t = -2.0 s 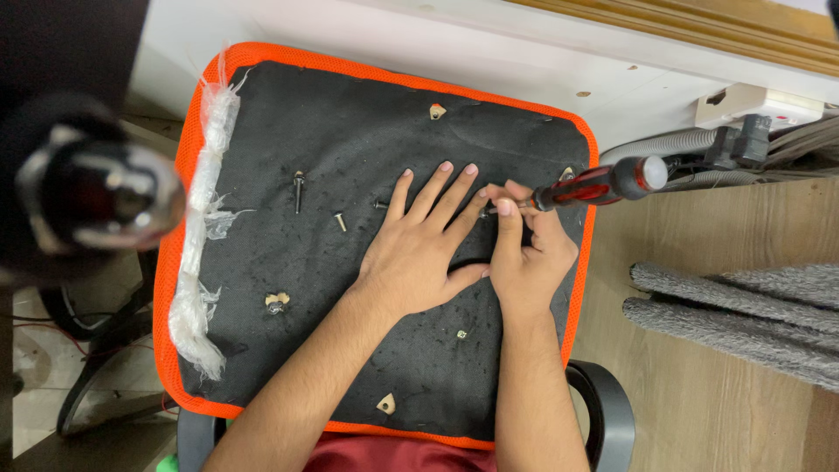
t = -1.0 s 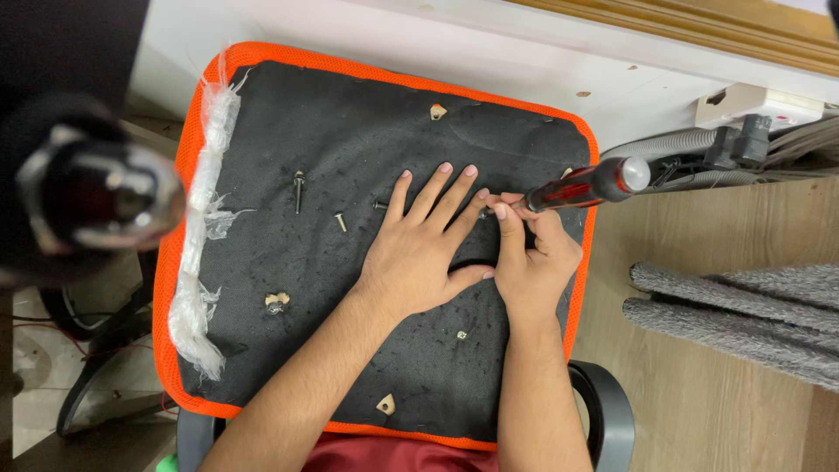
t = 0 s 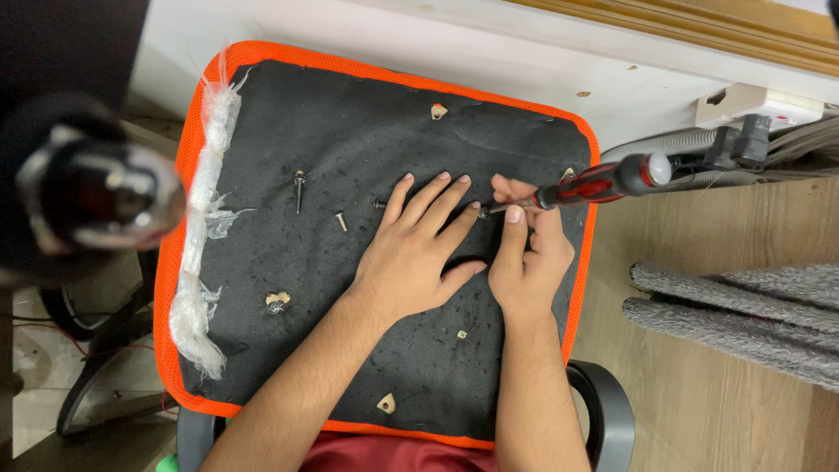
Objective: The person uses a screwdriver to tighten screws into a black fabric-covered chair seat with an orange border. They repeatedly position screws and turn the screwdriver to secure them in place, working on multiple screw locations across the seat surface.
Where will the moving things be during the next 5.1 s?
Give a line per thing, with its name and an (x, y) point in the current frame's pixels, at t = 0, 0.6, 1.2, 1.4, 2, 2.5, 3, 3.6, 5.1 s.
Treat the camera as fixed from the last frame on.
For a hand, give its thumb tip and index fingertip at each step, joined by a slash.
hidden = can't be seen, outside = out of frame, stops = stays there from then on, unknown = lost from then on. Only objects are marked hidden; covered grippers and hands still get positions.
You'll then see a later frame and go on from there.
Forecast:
red and black screwdriver: (587, 186) (573, 193) (566, 190) (580, 195) (573, 199) (561, 197) (572, 194) (551, 214) (545, 195)
left hand: (482, 269)/(473, 210) (482, 278)/(484, 216) (490, 286)/(490, 216) (485, 285)/(491, 216) (481, 287)/(488, 217) stops
right hand: (516, 212)/(512, 198) (498, 195)/(502, 195) (502, 197)/(506, 195) (506, 208)/(503, 193) (500, 200)/(494, 196) (501, 199)/(498, 195) (506, 202)/(509, 198) (493, 202)/(498, 201) (490, 204)/(495, 198)

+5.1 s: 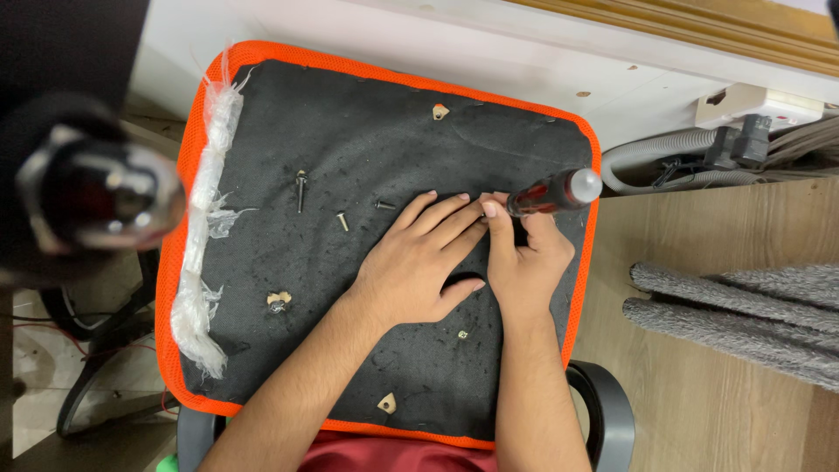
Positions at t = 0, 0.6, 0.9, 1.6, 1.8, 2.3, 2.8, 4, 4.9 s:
red and black screwdriver: (545, 195) (553, 189) (571, 203) (550, 202) (545, 199) (558, 214) (553, 211) (570, 238) (429, 179)
left hand: (480, 287)/(483, 221) (481, 286)/(482, 224) (481, 284)/(480, 222) (480, 283)/(480, 220) (480, 283)/(482, 219) (481, 282)/(488, 222) (479, 280)/(485, 220) (472, 263)/(467, 227) (275, 159)/(251, 127)
right hand: (490, 204)/(495, 198) (504, 201)/(503, 197) (505, 207)/(507, 193) (493, 203)/(498, 206) (491, 204)/(495, 206) (514, 216)/(521, 188) (506, 205)/(522, 190) (524, 228)/(541, 195) (395, 193)/(393, 175)

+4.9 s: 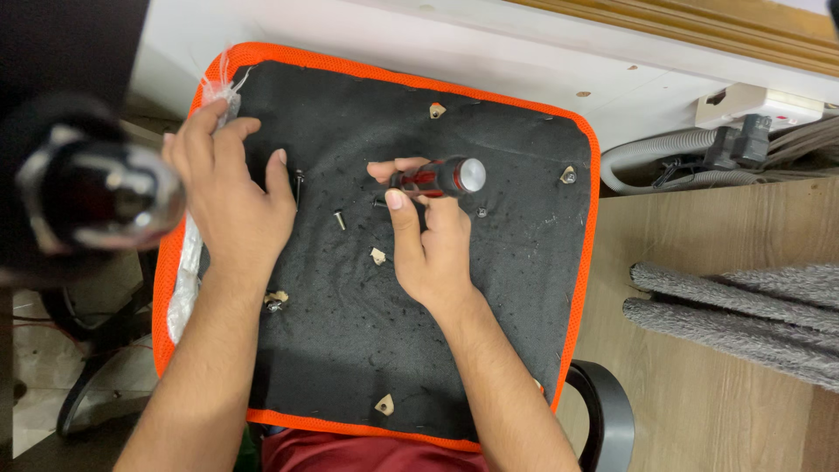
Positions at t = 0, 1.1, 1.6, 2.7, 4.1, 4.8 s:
red and black screwdriver: (430, 178) (454, 181) (473, 180) (490, 177) (466, 193) (503, 192)
black chair seat with orange border: (376, 246) (422, 257) stops
short dark screw: (379, 203) (379, 203) hidden hidden (345, 182) (374, 199)
left hand: (277, 159)/(253, 127) (312, 178)/(254, 107) (380, 196)/(368, 164) (394, 215)/(388, 196) (348, 182)/(346, 166) (386, 219)/(386, 204)
right hand: (396, 192)/(394, 175) (422, 194)/(428, 174) (436, 192)/(442, 171) (464, 185)/(464, 167) (434, 203)/(443, 183) (471, 199)/(481, 184)

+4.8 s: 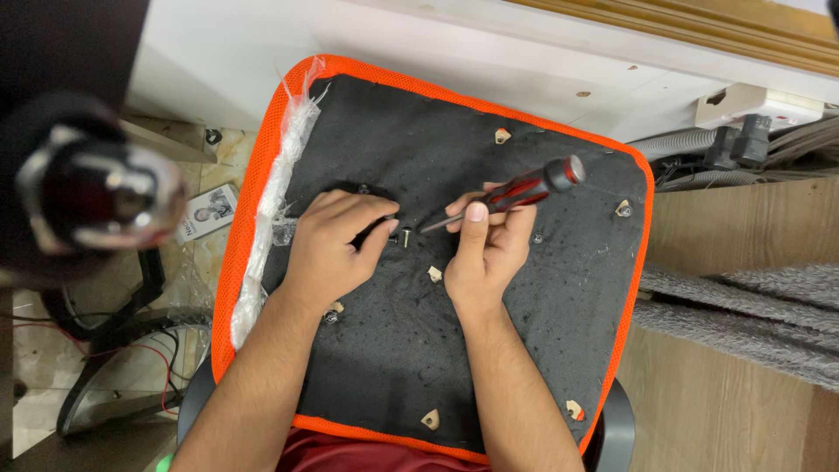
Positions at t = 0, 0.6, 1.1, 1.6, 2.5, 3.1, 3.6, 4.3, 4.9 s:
red and black screwdriver: (509, 195) (471, 213) (392, 208) (337, 155) (364, 177) (381, 154) (358, 158) (354, 153) (375, 147)
short dark screw: (380, 202) (405, 216) hidden hidden hidden hidden hidden hidden hidden
left hand: (392, 222)/(393, 208) (346, 190)/(359, 179) (344, 193)/(360, 181) (352, 191)/(355, 188) (358, 189)/(352, 188) (360, 186)/(365, 177) (360, 189)/(358, 183) (359, 191)/(359, 189) (373, 199)/(367, 197)
right hand: (477, 202)/(487, 188) (436, 209)/(441, 189) (367, 208)/(377, 193) (332, 183)/(350, 162) (344, 193)/(365, 170) (355, 188)/(367, 167) (356, 190)/(363, 160) (357, 171)/(340, 133) (358, 150)/(354, 132)

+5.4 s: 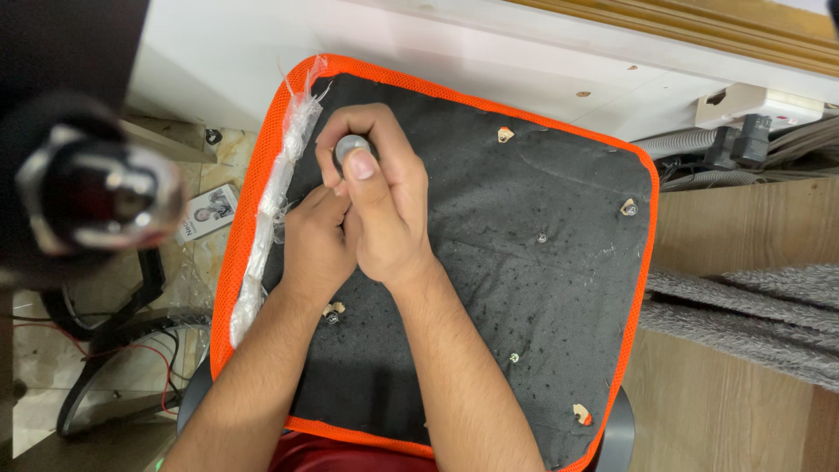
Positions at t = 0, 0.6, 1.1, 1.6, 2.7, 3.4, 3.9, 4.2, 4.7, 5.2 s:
red and black screwdriver: (351, 153) (361, 149) (353, 181) (365, 170) (676, 219) (645, 234) (643, 217) (627, 218) (631, 235) (655, 248)
left hand: (362, 196)/(358, 196) (370, 203)/(362, 197) (359, 203)/(355, 203) (358, 201)/(363, 191) (395, 219)/(391, 193) (386, 220)/(389, 205) (379, 217)/(379, 201) stops
right hand: (354, 152)/(328, 154) (379, 141)/(341, 160) (367, 138)/(339, 192) (365, 173)/(327, 169) (671, 219)/(628, 208) (642, 249)/(614, 216) (652, 222)/(648, 189) (633, 218)/(668, 195) (687, 258)/(651, 221) (770, 282)/(665, 236)

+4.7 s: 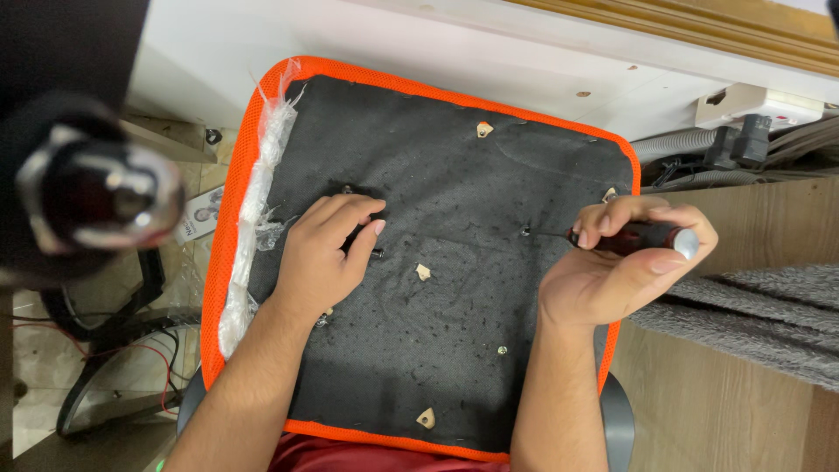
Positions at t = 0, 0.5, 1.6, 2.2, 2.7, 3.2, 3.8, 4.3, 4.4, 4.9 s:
red and black screwdriver: (627, 237) (651, 250) (592, 260) (583, 203) (610, 207) (608, 213) (652, 253) (670, 274) (673, 278) (661, 280)
black chair seat with orange border: (418, 257) (418, 257) (421, 253) (391, 263) (398, 260) (397, 262) (418, 259) (436, 263) stops
left hand: (378, 223)/(378, 205) (379, 223)/(379, 205) (387, 228)/(385, 206) (336, 240)/(327, 214) (350, 241)/(339, 215) (348, 244)/(339, 218) (379, 246)/(374, 220) (407, 243)/(402, 218) stops
right hand: (682, 260)/(646, 223) (764, 283)/(660, 238) (646, 282)/(555, 253) (642, 211)/(545, 217) (673, 216)/(578, 216) (668, 222)/(575, 221) (717, 270)/(615, 257) (728, 305)/(627, 274) (729, 308)/(630, 277) (718, 315)/(622, 272)

